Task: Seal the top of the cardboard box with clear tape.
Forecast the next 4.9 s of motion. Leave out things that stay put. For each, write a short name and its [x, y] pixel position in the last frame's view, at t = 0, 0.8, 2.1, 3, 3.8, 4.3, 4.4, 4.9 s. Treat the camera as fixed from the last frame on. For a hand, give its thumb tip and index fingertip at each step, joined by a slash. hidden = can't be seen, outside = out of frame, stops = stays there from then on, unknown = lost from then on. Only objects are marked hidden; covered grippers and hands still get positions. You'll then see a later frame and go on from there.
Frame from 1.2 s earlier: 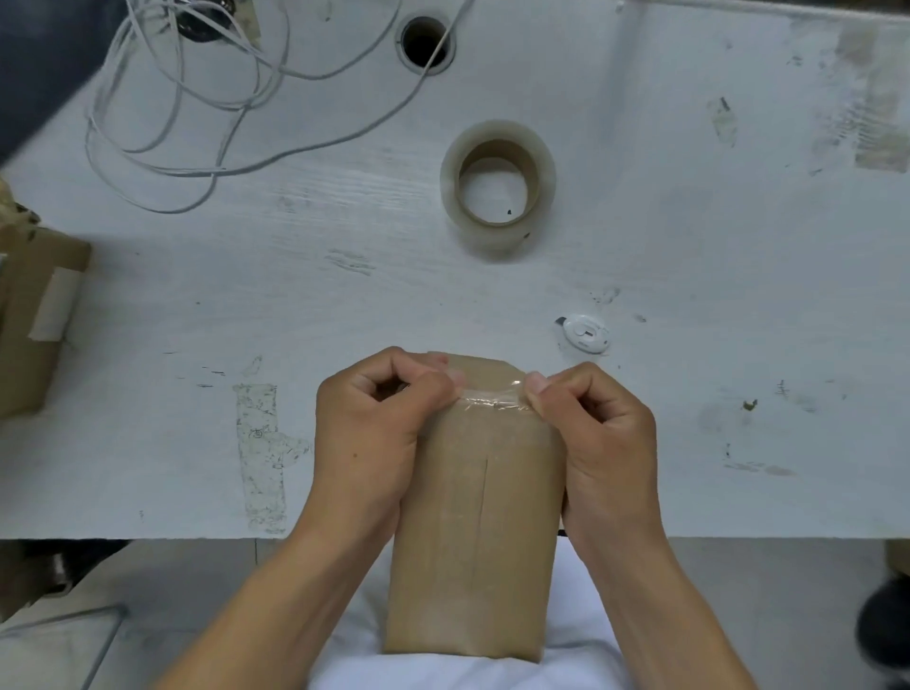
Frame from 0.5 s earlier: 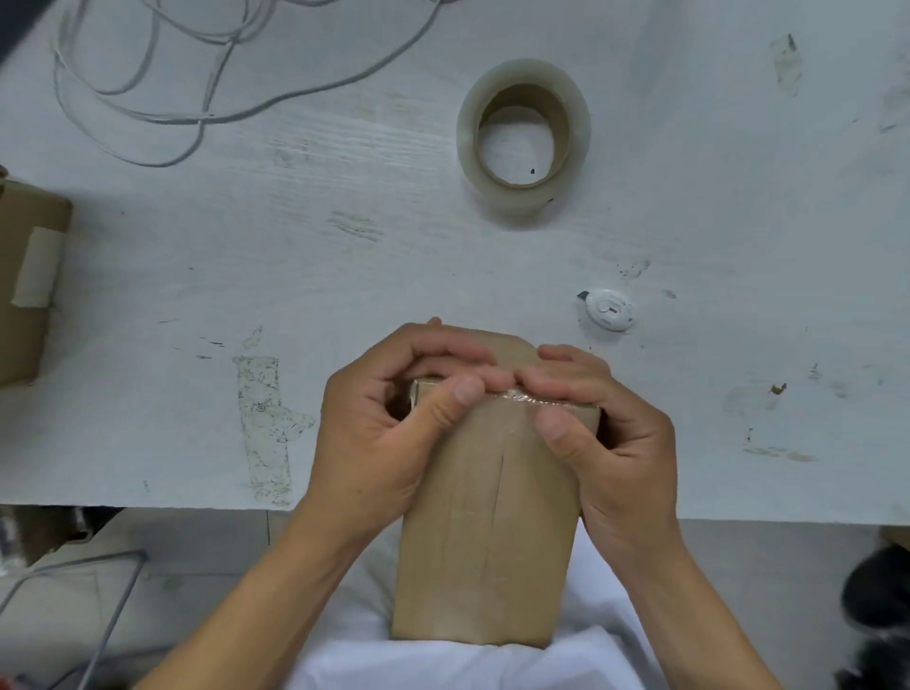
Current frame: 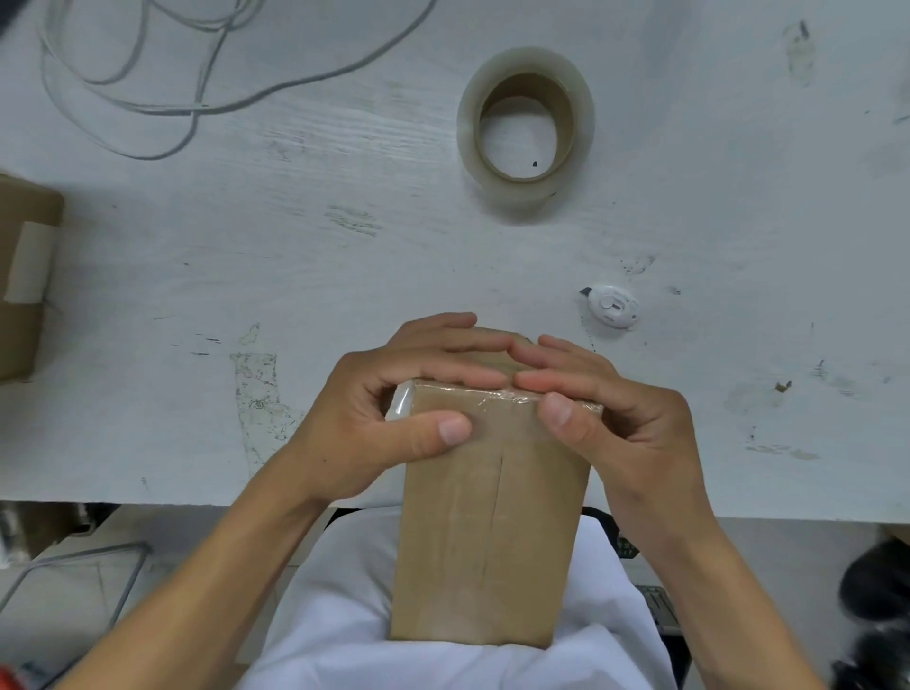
small brown cardboard box: [488, 498] [486, 513] [479, 543] [479, 555] [492, 526] [452, 494] [443, 501] [469, 540]
left hand: [491, 394]/[501, 358] [465, 360]/[480, 350] [467, 404]/[468, 428] [416, 410]/[474, 419] [503, 592]/[421, 388] [420, 521]/[384, 451] [388, 505]/[335, 455] [408, 526]/[275, 445]
right hand: [540, 400]/[517, 373] [542, 356]/[514, 354] [546, 418]/[520, 417] [579, 443]/[527, 444] [522, 454]/[562, 387] [510, 457]/[598, 414] [505, 494]/[587, 409] [530, 585]/[585, 450]

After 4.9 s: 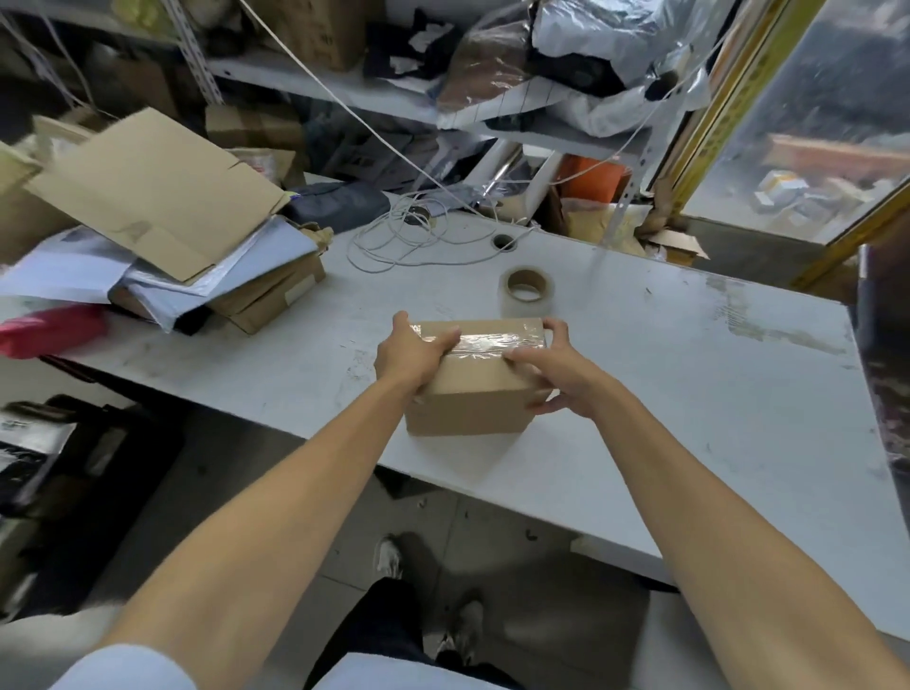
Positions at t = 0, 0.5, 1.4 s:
small brown cardboard box: [475, 377] [495, 328] [498, 349]
left hand: [458, 325]/[408, 312] [458, 307]/[428, 258] [471, 336]/[442, 325]
right hand: [503, 347]/[533, 325] [554, 335]/[579, 313] [536, 362]/[570, 321]

